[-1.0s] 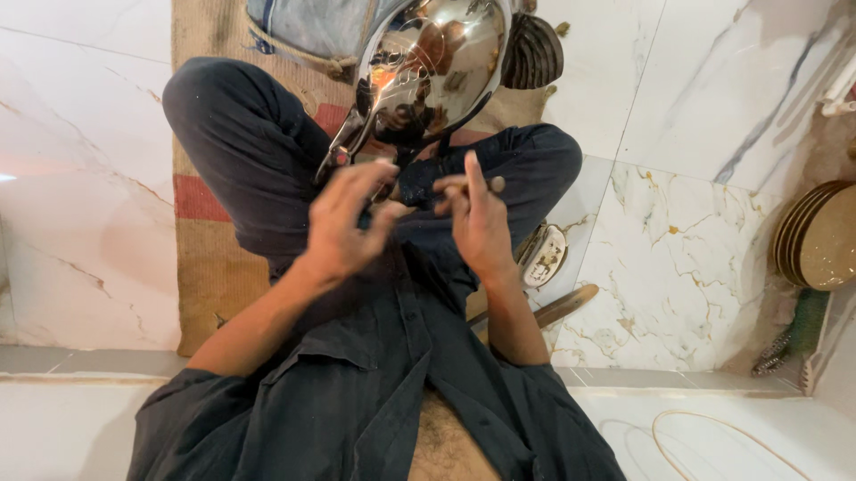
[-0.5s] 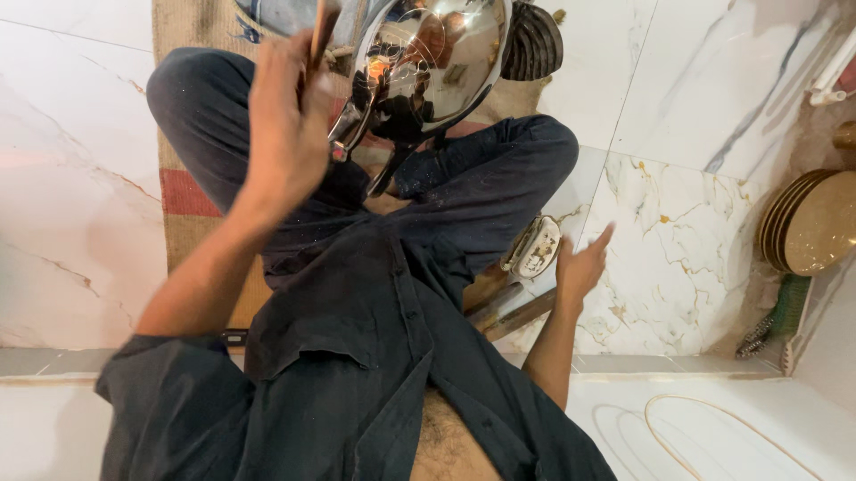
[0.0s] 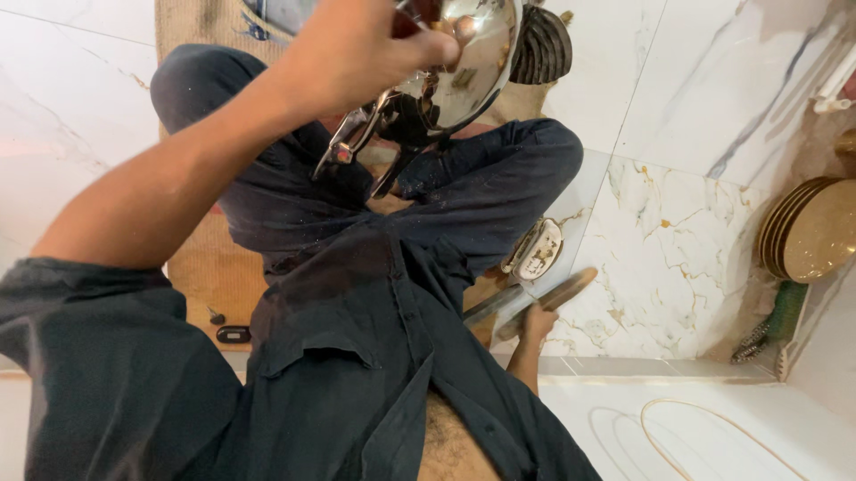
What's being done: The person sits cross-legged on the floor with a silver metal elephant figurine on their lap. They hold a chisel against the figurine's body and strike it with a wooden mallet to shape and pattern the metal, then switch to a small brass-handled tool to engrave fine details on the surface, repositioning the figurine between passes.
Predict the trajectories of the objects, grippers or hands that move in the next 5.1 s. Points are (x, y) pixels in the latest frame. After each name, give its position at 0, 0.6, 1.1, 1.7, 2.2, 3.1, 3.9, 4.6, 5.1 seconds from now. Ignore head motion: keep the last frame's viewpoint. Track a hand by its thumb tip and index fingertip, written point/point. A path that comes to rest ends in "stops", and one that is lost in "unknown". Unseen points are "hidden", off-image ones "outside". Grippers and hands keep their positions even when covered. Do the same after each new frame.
small metal chisel: (408, 17) (505, 63) (486, 47) (394, 51) (436, 72) (505, 105) (401, 78) (454, 90) (494, 99)
wooden mallet stick: (546, 305) (609, 147) hidden (502, 43) (448, 68) (487, 146) (542, 87) (486, 115) (516, 149)
left hand: (443, 48)/(431, 23) (476, 93)/(515, 62) (461, 79)/(487, 41) (422, 72)/(402, 47) (451, 76)/(444, 65) (479, 116)/(508, 100) (422, 86)/(404, 73) (446, 101)/(436, 86) (476, 120)/(517, 93)
right hand: (531, 290)/(553, 291) (593, 201)/(685, 171) (607, 124)/(672, 46) (648, 82)/(676, 7) (661, 117)/(657, 53) (563, 198)/(647, 166) (652, 132)/(600, 42) (661, 147)/(683, 76) (574, 208)/(645, 167)

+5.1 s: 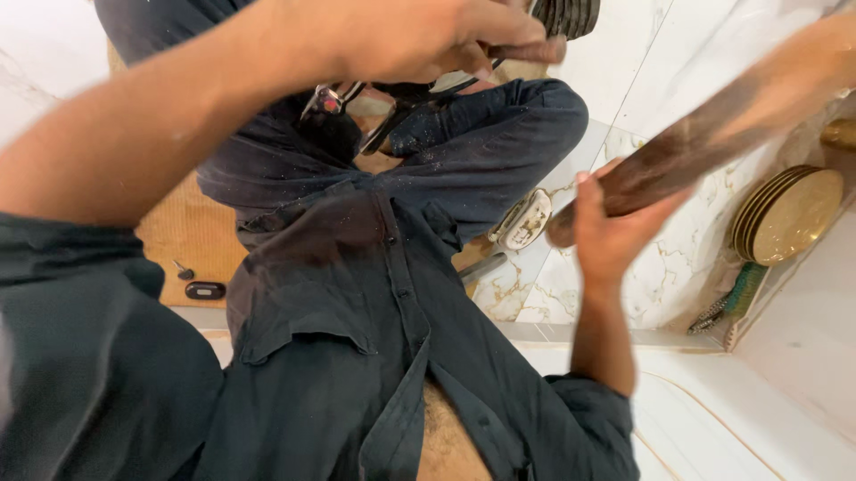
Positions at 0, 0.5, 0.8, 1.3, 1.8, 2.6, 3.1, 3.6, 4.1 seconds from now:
small metal chisel: (522, 51) (502, 38) (492, 45) (477, 55) outside (387, 5) outside outside outside
wooden mallet stick: (702, 136) (636, 98) (654, 95) (686, 134) (667, 107) outside (747, 13) (660, 47) (611, 35)
left hand: (498, 74)/(550, 46) (472, 65)/(508, 40) (450, 53)/(457, 24) (449, 80)/(481, 45) outside outside outside outside outside
right hand: (581, 180)/(666, 144) (631, 174)/(676, 106) (688, 165)/(722, 89) (615, 160)/(671, 120) (581, 160)/(691, 124) outside (731, 42)/outside (642, 122)/(733, 6) (655, 108)/outside

